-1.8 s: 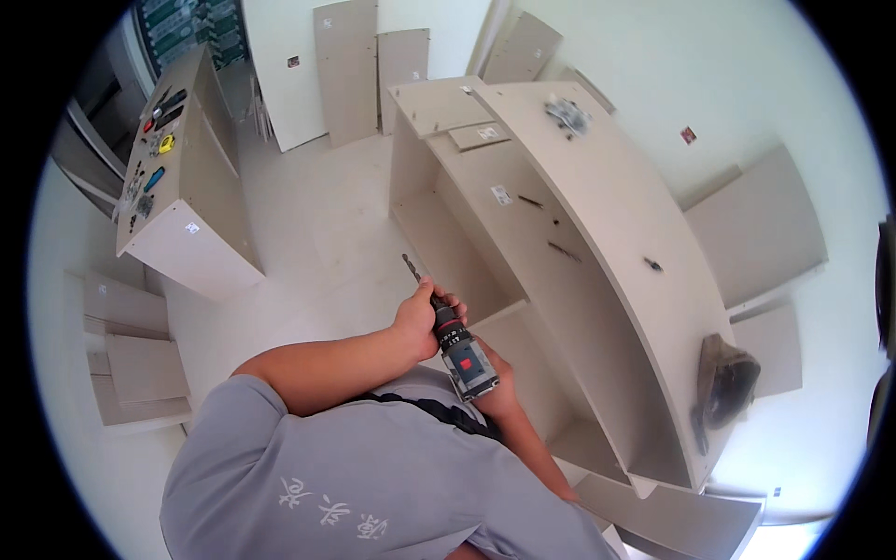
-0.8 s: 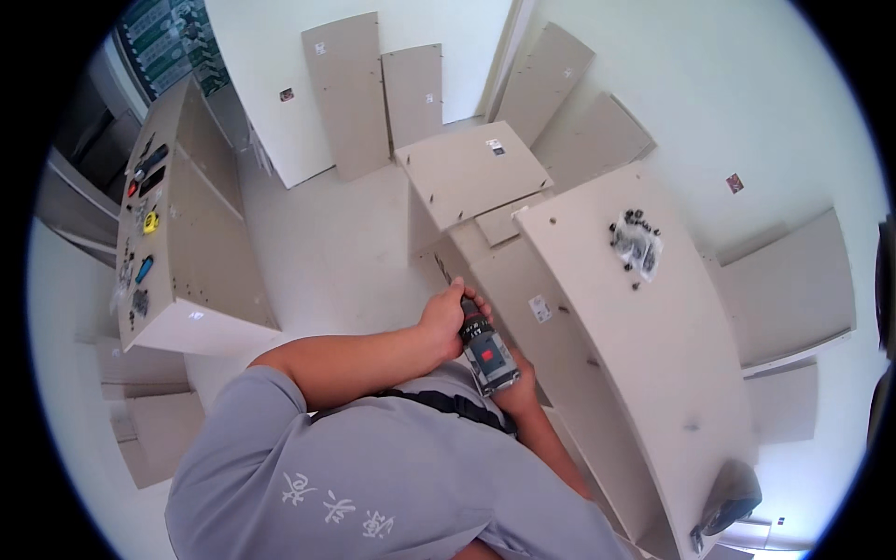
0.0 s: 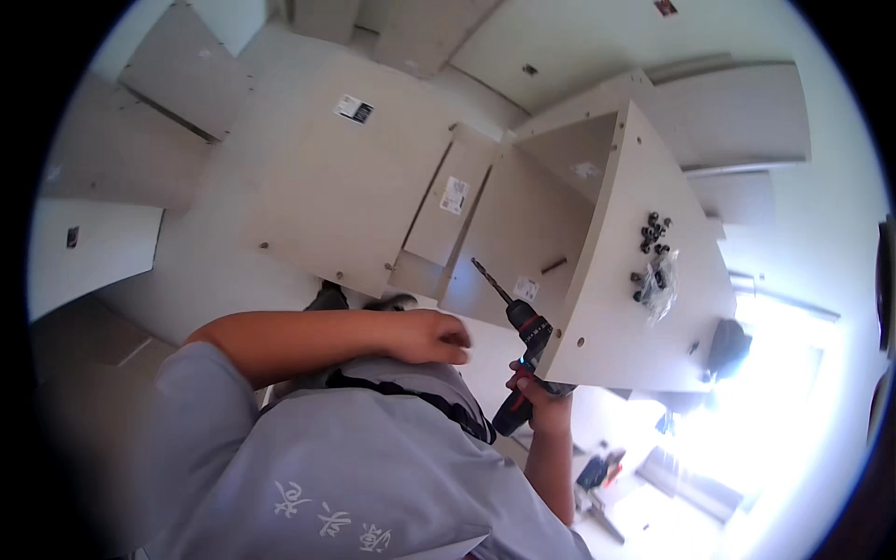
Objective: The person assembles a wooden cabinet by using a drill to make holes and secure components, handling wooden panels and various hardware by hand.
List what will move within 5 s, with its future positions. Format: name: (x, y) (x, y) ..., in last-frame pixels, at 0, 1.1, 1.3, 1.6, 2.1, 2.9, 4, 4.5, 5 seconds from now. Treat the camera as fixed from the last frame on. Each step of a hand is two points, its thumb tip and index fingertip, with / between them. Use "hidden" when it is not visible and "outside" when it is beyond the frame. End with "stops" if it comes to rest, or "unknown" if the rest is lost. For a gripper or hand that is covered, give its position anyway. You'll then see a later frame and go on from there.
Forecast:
cordless drill: (533, 350) (507, 369) (495, 372) (500, 359) (507, 350) (484, 371) (509, 388) (517, 406) (508, 400)
left hand: (463, 357)/(466, 341) (405, 349)/(416, 336) (407, 348)/(416, 335) (412, 328)/(421, 321) (404, 314)/(411, 309) (407, 321)/(414, 315) (511, 320)/(514, 336) (515, 349)/(514, 368) (508, 345)/(504, 364)
right hand: (521, 382)/(531, 356) (473, 411)/(486, 380) (465, 411)/(476, 394) (470, 400)/(480, 388) (475, 387)/(479, 379) (467, 415)/(481, 388) (484, 395)/(508, 371) (510, 417)/(526, 392) (507, 416)/(522, 392)

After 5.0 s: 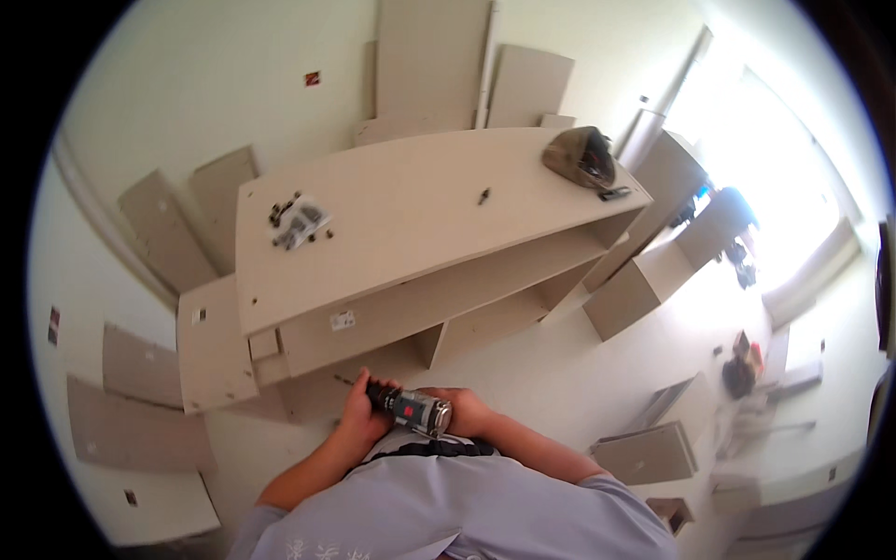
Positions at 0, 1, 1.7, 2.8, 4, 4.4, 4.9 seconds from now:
cordless drill: (413, 410) (416, 406) (425, 404) (423, 406) (408, 366) (332, 350) (306, 356)
left hand: (362, 368)/(373, 383) (372, 364)/(379, 377) (399, 357)/(397, 366) (392, 351)/(396, 366) (349, 382)/(354, 382) (281, 384)/(285, 385) (251, 361)/(255, 361)
right hand: (424, 424)/(415, 393) (426, 424)/(420, 392) (431, 417)/(423, 384) (433, 414)/(424, 384) (414, 398)/(408, 378) (344, 370)/(343, 362) (320, 361)/(327, 358)

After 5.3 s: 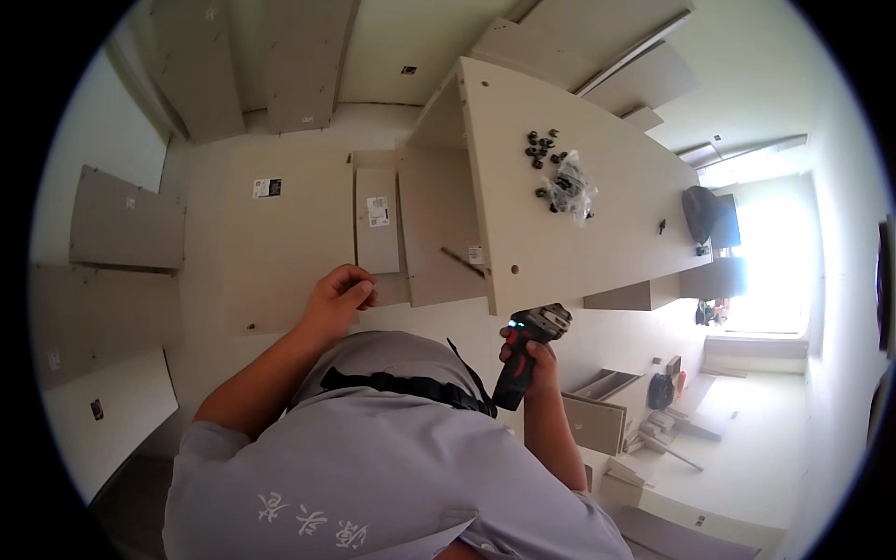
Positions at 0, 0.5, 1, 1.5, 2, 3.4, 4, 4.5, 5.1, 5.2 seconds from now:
cordless drill: (531, 337) (566, 278) (582, 271) (597, 265) (612, 259) stops
clear plastic bag of hardware: (570, 188) (570, 188) (570, 188) (555, 177) (553, 171) (367, 190) (379, 296) (467, 302) (616, 321) (619, 320)
handful of dark cam lock fittings: (542, 148) (542, 148) (542, 148) (542, 148) (542, 148) (513, 187) (523, 209) (628, 372) hidden hidden
left hand: (367, 284)/(369, 285) (391, 266)/(390, 264) (485, 177)/(452, 134) (545, 208)/(554, 154) (546, 180)/(548, 157) (358, 181)/(363, 191) (369, 281)/(379, 295) (469, 287)/(464, 302) (618, 312)/(611, 321) (622, 312)/(615, 321)
right hand: (529, 342)/(517, 321) (553, 281)/(568, 264) (565, 237)/(569, 220) (584, 258)/(589, 244) (625, 289)/(631, 286) (506, 189)/(515, 186) (510, 212)/(528, 209) (640, 350)/(629, 361) (628, 399)/(622, 409) (629, 398)/(623, 407)

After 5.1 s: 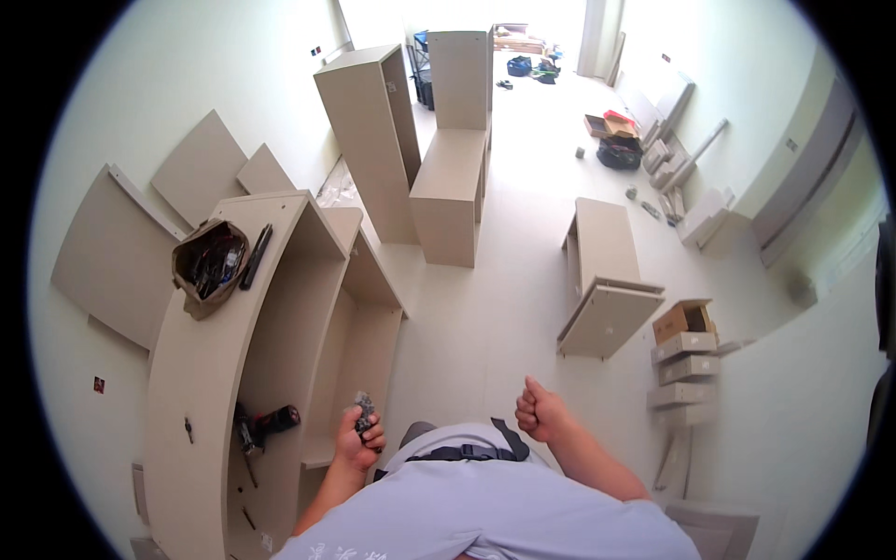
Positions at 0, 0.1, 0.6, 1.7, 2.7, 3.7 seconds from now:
clear plastic bag of hardware: (365, 414) (373, 391) (398, 234) (422, 247) (439, 174) (442, 183)
left hand: (354, 408)/(366, 419) (365, 389)/(376, 401) (399, 256)/(406, 267) (413, 265)/(426, 266) (449, 198)/(439, 189) (454, 340)/(453, 350)
right hand: (527, 377)/(532, 401) (531, 366)/(536, 390) (540, 249)/(537, 263) (458, 197)/(453, 196) (554, 233)/(553, 234) (496, 222)/(494, 225)

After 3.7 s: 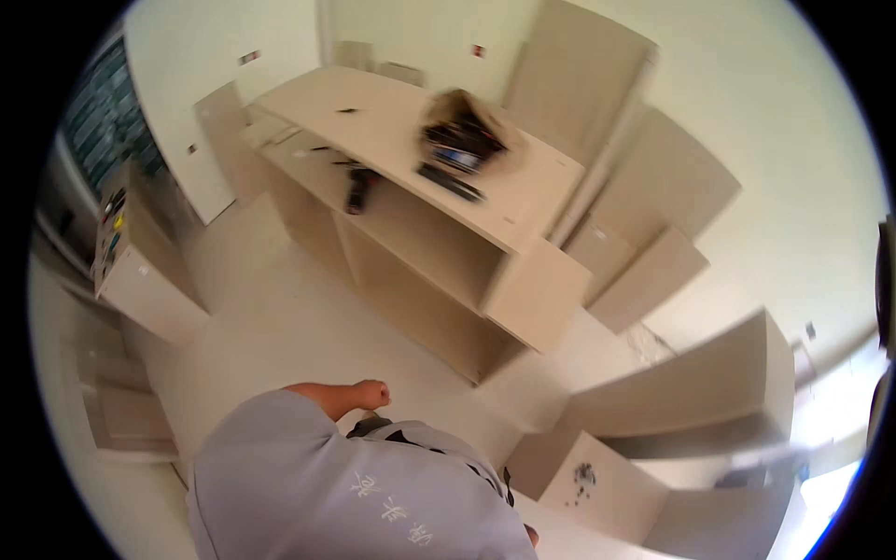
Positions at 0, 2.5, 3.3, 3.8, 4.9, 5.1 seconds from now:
short dark drill bit: (346, 111) (346, 111) (365, 126) (359, 220) hidden hidden
long flat black tool: (449, 182) (449, 182) (449, 182) (449, 182) (461, 191) (456, 199)
left hand: (389, 404)/(385, 399) (139, 89)/(142, 71) (249, 248)/(246, 251) (261, 225)/(258, 228) (313, 231)/(311, 236) (316, 223)/(319, 228)
right hand: (512, 520)/(511, 517) (310, 348)/(315, 352) (366, 126)/(369, 120) (352, 219)/(359, 216) (456, 203)/(474, 180) (452, 209)/(464, 191)

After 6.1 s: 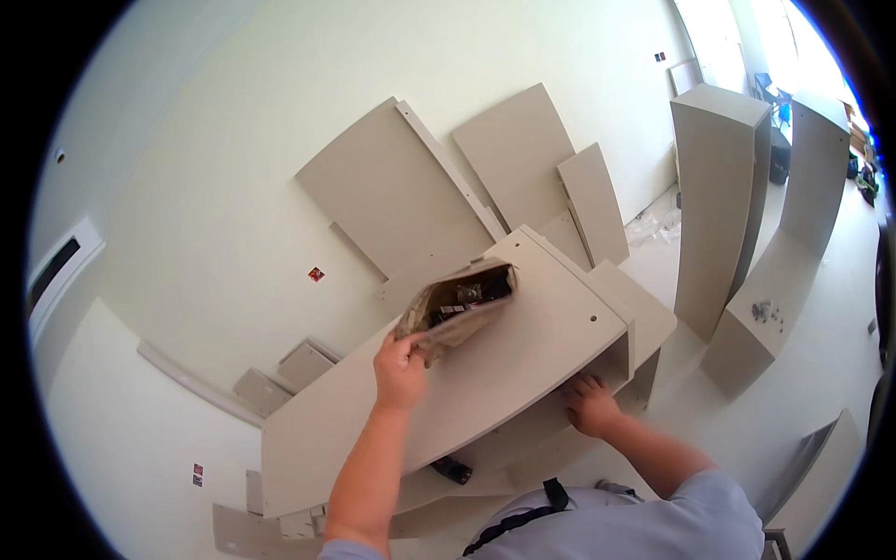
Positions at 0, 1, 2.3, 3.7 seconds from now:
khaki canvas tool pouch: (456, 308) (621, 488) (775, 284) (760, 265)
long beige cabinet panel: (427, 392) (427, 392) (427, 392) (445, 387)
left hand: (426, 346)/(424, 335) (576, 465)/(592, 457) (592, 541)/(587, 541) (395, 468)/(396, 447)
right hand: (570, 410)/(564, 397) (640, 506)/(647, 491) (779, 309)/(780, 302) (624, 336)/(606, 307)

